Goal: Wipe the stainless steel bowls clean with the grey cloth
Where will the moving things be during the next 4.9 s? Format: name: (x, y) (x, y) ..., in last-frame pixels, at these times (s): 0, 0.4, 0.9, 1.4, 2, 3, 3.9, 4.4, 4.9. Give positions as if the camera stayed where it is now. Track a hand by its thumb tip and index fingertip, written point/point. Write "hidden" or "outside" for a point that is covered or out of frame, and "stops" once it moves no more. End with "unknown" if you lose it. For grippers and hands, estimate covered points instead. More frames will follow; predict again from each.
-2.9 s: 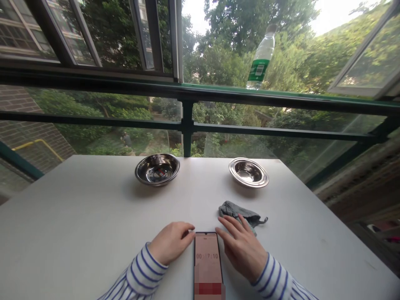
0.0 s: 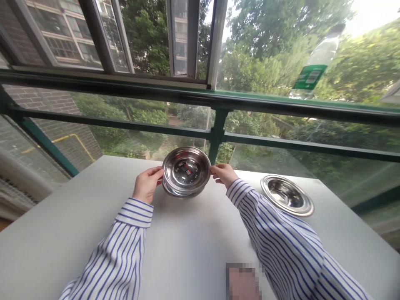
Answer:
stainless steel bowl: (186, 170) (199, 172) (224, 185) (234, 208) (236, 214) (253, 214) stops
grey cloth: (270, 245) (270, 245) (270, 245) (270, 245) (268, 247) (293, 248) (294, 257) (283, 257) (278, 245)
left hand: (168, 170)/(165, 169) (177, 173)/(172, 171) (198, 187)/(189, 185) (210, 207)/(201, 205) (210, 207)/(202, 206) (263, 225)/(262, 228) (265, 191)/(251, 184) (286, 238)/(256, 200) (248, 205)/(249, 205)
right hand: (209, 164)/(209, 164) (220, 171)/(222, 173) (243, 180)/(245, 181) (251, 198)/(252, 200) (273, 245)/(260, 227) (299, 215)/(286, 215) (294, 226)/(282, 225) (297, 227)/(275, 224) (319, 227)/(312, 217)

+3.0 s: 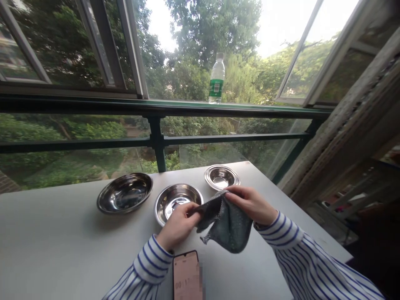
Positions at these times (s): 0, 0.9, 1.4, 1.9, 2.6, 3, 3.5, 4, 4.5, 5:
grey cloth: (226, 222) (224, 228) (217, 232) (216, 225) (207, 204) (202, 207) (197, 221) (205, 215) (199, 215) (200, 213)
left hand: (205, 212)/(206, 215) (199, 183)/(194, 180) (218, 216)/(202, 192) (191, 199)/(194, 199) (181, 195)/(177, 186) (181, 188)/(181, 192) (192, 182)/(190, 178) (181, 191)/(187, 197) (185, 199)/(180, 186) (185, 200)/(182, 189)
right hand: (224, 194)/(220, 197) (219, 204)/(216, 206) (218, 204)/(209, 208) (238, 198)/(237, 192) (239, 197)/(233, 184) (234, 207)/(234, 208) (212, 210)/(211, 214) (217, 196)/(211, 190) (213, 199)/(208, 190) (214, 200)/(212, 186)

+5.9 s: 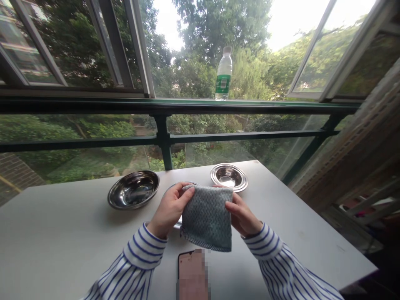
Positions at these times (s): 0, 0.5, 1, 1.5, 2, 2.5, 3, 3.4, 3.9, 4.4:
stainless steel bowl: (184, 205) (184, 205) (187, 204) (173, 208) stops
grey cloth: (208, 217) (208, 209) (225, 196) (213, 207) (199, 210) (202, 211) (191, 217) (199, 209) (200, 213) (189, 218)
left hand: (197, 188)/(197, 187) (166, 195)/(163, 196) (173, 210)/(174, 204) (161, 209)/(162, 196) (165, 204)/(167, 190) (164, 204)/(167, 191) (162, 203)/(171, 194) (162, 202)/(169, 192) (163, 203)/(167, 191) (162, 207)/(170, 197)
right hand: (224, 203)/(215, 191) (217, 197)/(212, 193) (237, 188)/(231, 184) (216, 211)/(211, 194) (188, 232)/(181, 218) (196, 231)/(187, 220) (186, 239)/(177, 226) (196, 221)/(192, 225) (201, 213)/(193, 213) (185, 240)/(176, 223)

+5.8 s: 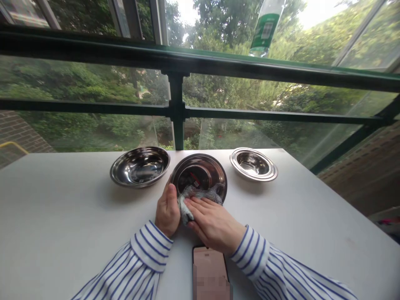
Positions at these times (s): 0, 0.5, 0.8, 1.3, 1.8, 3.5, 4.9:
grey cloth: (199, 201) (209, 203) (204, 205) (199, 204) (199, 202) (198, 204) (222, 200)
left hand: (172, 185)/(180, 176) (166, 181)/(180, 174) (171, 183)/(188, 177) (167, 182)/(184, 177) (168, 181)/(183, 176) (172, 184)/(187, 177) (175, 182)/(187, 174)
right hand: (190, 225)/(183, 203) (197, 225)/(190, 209) (194, 229)/(186, 209) (191, 224)/(184, 205) (192, 224)/(183, 207) (189, 225)/(181, 207) (217, 221)/(206, 211)

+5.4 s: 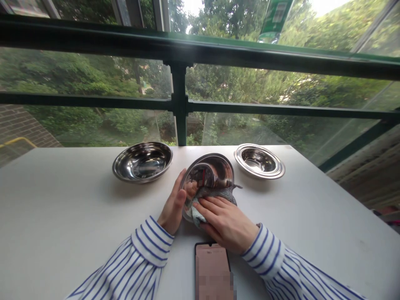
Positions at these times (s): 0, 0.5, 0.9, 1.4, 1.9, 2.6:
grey cloth: (212, 203) (203, 202) (213, 202) (211, 203) (213, 204) (203, 204)
left hand: (182, 186)/(187, 169) (170, 177)/(188, 170) (171, 176)/(195, 171) (169, 176)/(188, 169) (180, 180)/(191, 170) (175, 179)/(191, 172)
right hand: (202, 225)/(193, 206) (194, 221)/(187, 203) (201, 223)/(194, 208) (201, 224)/(191, 209) (205, 225)/(196, 208) (194, 226)/(187, 205)

